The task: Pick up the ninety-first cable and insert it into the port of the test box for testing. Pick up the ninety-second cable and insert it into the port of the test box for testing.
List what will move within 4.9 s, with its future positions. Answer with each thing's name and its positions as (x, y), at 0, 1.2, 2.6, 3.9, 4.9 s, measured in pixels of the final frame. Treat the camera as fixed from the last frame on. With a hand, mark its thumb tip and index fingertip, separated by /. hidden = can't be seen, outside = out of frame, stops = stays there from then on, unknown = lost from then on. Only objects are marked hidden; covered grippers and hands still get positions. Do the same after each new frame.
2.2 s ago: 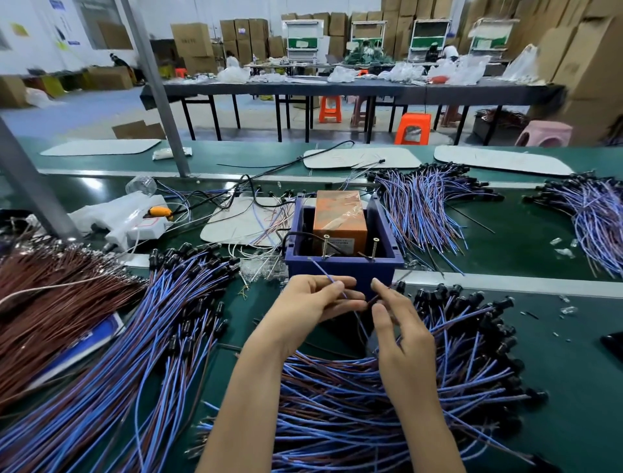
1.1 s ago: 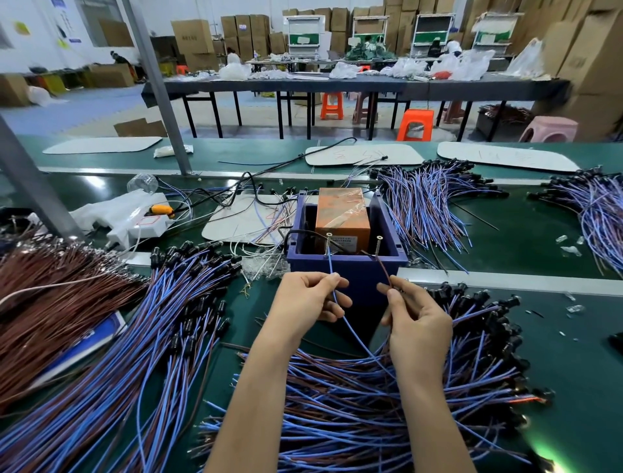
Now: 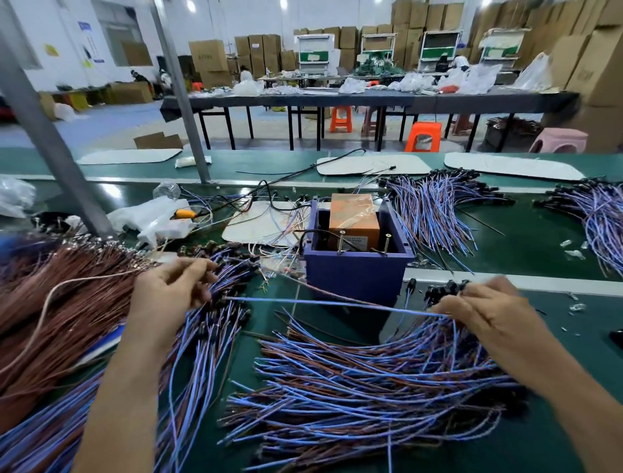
blue and brown cable with black socket: (355, 305) (393, 354) (383, 344) (411, 352) hidden
left hand: (203, 261)/(218, 267) (300, 358)/(304, 362) (346, 262)/(355, 263) (247, 317)/(236, 309) (302, 331)/(302, 338)
right hand: (443, 297)/(429, 318) (468, 283)/(453, 295) (384, 280)/(379, 281) (312, 328)/(309, 330) (487, 278)/(488, 286)

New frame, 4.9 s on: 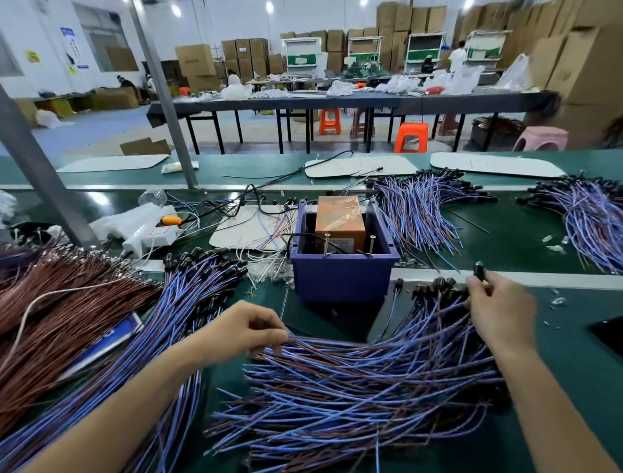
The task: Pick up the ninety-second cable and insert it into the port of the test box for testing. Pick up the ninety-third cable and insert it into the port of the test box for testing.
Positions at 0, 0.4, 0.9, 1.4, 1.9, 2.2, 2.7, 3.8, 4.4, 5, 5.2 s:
blue and brown cable with black socket: (389, 343) (374, 315) (365, 324) (365, 318) (392, 324) (387, 339) hidden hidden hidden hidden hidden
blue and brown cable with black socket: hidden hidden hidden hidden hidden hidden (225, 371) (361, 330) (362, 339) (366, 343) (367, 344)
left hand: (290, 335)/(290, 342) (324, 292)/(331, 289) (340, 267)/(347, 272) (339, 264)/(348, 269) (232, 278)/(231, 274) (215, 315)/(219, 307) (284, 285)/(292, 277) (307, 297)/(309, 292) (332, 271)/(337, 272) (325, 275)/(329, 275) (322, 276)/(327, 277)
right hand: (471, 276)/(473, 284) (340, 301)/(342, 270) (358, 282)/(351, 294) (374, 285)/(364, 295) (300, 327)/(298, 332) (299, 339)/(296, 330) (314, 316)/(307, 309) (352, 301)/(349, 278) (360, 294)/(351, 306) (371, 296)/(361, 305) (375, 297)/(365, 305)

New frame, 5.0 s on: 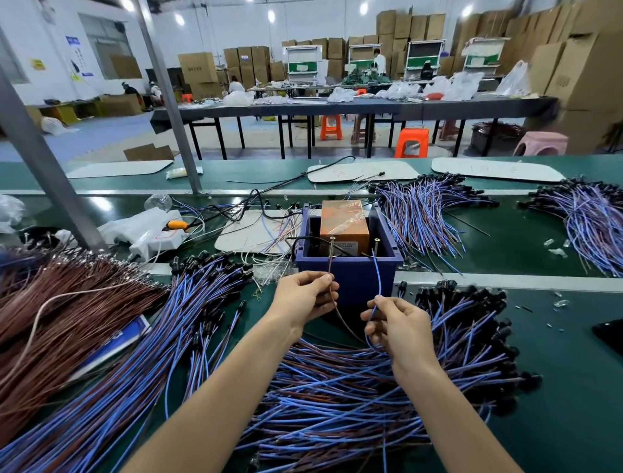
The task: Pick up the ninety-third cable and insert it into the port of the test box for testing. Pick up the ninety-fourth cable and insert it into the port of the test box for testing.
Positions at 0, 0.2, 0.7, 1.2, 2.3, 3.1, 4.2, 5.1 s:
blue and brown cable with black socket: (372, 344) (372, 345) (376, 347) (404, 345) hidden hidden hidden hidden
blue and brown cable with black socket: hidden hidden hidden hidden (211, 364) (379, 340) (376, 346) (405, 345)
left hand: (330, 277)/(334, 278) (328, 278)/(333, 279) (328, 279)/(333, 279) (260, 255)/(262, 257) (272, 274)/(272, 273) (275, 301)/(274, 301) (335, 262)/(340, 266) (256, 269)/(251, 267)
right hand: (376, 298)/(366, 307) (380, 299)/(370, 307) (389, 300)/(378, 308) (326, 332)/(322, 335) (317, 305)/(307, 303) (457, 278)/(477, 262) (369, 286)/(363, 291) (313, 336)/(312, 345)

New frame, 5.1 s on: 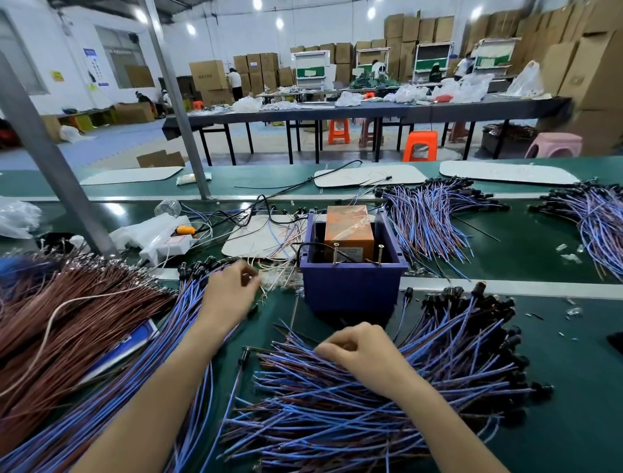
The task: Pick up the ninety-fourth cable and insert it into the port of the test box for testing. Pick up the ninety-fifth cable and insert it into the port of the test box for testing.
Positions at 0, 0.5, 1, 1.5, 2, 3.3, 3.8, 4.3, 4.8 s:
blue and brown cable with black socket: hidden hidden (304, 325) (386, 340) (370, 327) (376, 349) (379, 349) (373, 340) (380, 353)
left hand: (260, 275)/(255, 273) (258, 348)/(247, 338) (336, 298)/(336, 273) (297, 334)/(299, 334) (343, 318)/(352, 317) (343, 280)/(347, 283) (348, 277)/(353, 281) (347, 283)/(353, 287) (243, 312)/(241, 310)
right hand: (315, 343)/(315, 352) (313, 341)/(308, 350) (310, 306)/(297, 307) (458, 293)/(472, 272) (346, 312)/(338, 307) (384, 303)/(375, 304) (390, 299)/(384, 300) (368, 303)/(360, 307) (301, 348)/(296, 342)

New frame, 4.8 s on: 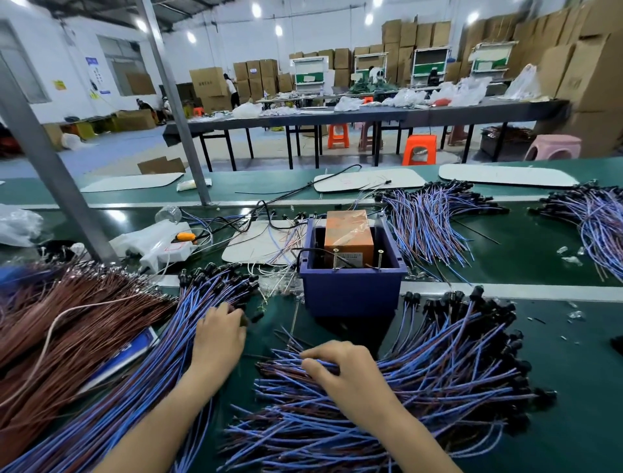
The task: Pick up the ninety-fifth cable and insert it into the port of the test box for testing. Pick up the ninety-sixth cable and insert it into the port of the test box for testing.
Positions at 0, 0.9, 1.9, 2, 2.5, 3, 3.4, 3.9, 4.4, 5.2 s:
blue and brown cable with black socket: hidden (384, 342) (370, 362) (372, 363) (373, 361) (374, 361) (375, 361) (377, 361) (377, 362) (385, 357)
left hand: (243, 319)/(242, 316) (289, 346)/(289, 343) (345, 281)/(352, 285) (346, 282)/(353, 285) (346, 282)/(354, 285) (352, 286)/(361, 289) (340, 281)/(348, 284) (333, 283)/(342, 286) (329, 286)/(338, 290) (254, 310)/(251, 293)
right hand: (301, 355)/(297, 348) (439, 284)/(457, 252) (366, 301)/(355, 308) (369, 300)/(357, 307) (365, 296)/(356, 301) (362, 296)/(353, 301) (364, 298)/(355, 300) (367, 301)/(358, 302) (367, 301)/(358, 303) (305, 336)/(306, 330)

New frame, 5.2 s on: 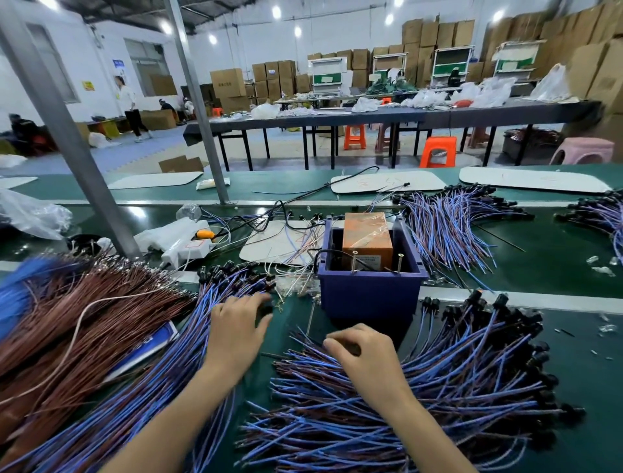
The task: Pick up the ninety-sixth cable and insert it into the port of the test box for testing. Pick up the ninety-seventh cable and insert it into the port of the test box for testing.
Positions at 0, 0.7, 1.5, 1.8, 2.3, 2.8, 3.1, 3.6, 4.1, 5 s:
blue and brown cable with black socket: hidden (409, 341) (385, 335) (393, 349) (399, 354) (404, 356) (406, 357) (405, 357) (410, 351) (398, 356)
left hand: (272, 309)/(270, 292) (316, 348)/(318, 351) (354, 294)/(345, 283) (357, 290)/(357, 289) (366, 291)/(369, 291) (368, 289)/(371, 290) (369, 288)/(372, 288) (371, 287)/(373, 288) (370, 282)/(373, 280) (369, 292)/(375, 291)
right hand: (323, 337)/(323, 332) (465, 275)/(455, 288) (356, 300)/(353, 299) (384, 298)/(381, 301) (400, 301)/(395, 291) (402, 296)/(396, 284) (402, 291)/(396, 280) (396, 295)/(391, 283) (399, 294)/(390, 286) (386, 304)/(374, 298)

